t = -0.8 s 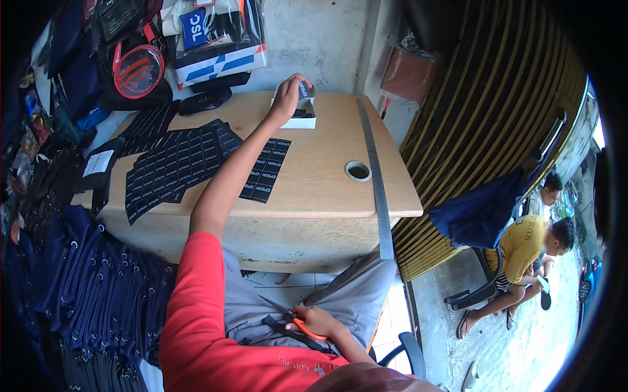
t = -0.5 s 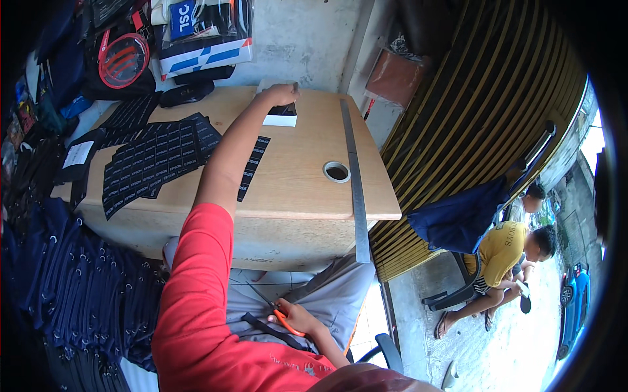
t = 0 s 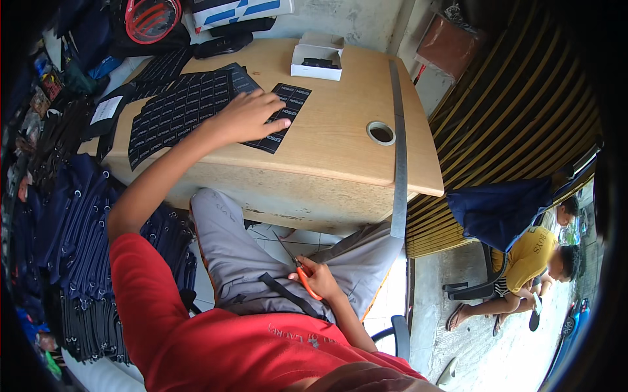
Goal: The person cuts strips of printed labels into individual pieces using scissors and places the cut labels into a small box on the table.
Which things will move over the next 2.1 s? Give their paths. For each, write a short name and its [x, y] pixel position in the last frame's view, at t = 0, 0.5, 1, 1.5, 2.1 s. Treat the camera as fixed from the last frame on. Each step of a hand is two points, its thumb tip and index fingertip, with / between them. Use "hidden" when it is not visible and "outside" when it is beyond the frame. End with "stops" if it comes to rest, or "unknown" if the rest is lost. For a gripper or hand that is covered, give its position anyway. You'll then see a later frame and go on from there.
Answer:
black printed label strip: [278, 117] [252, 85] [302, 118] [303, 131] [315, 150]
left hand: [285, 125]/[280, 108] [219, 78]/[240, 80] [289, 136]/[301, 115] [294, 159]/[306, 135] [288, 198]/[304, 151]

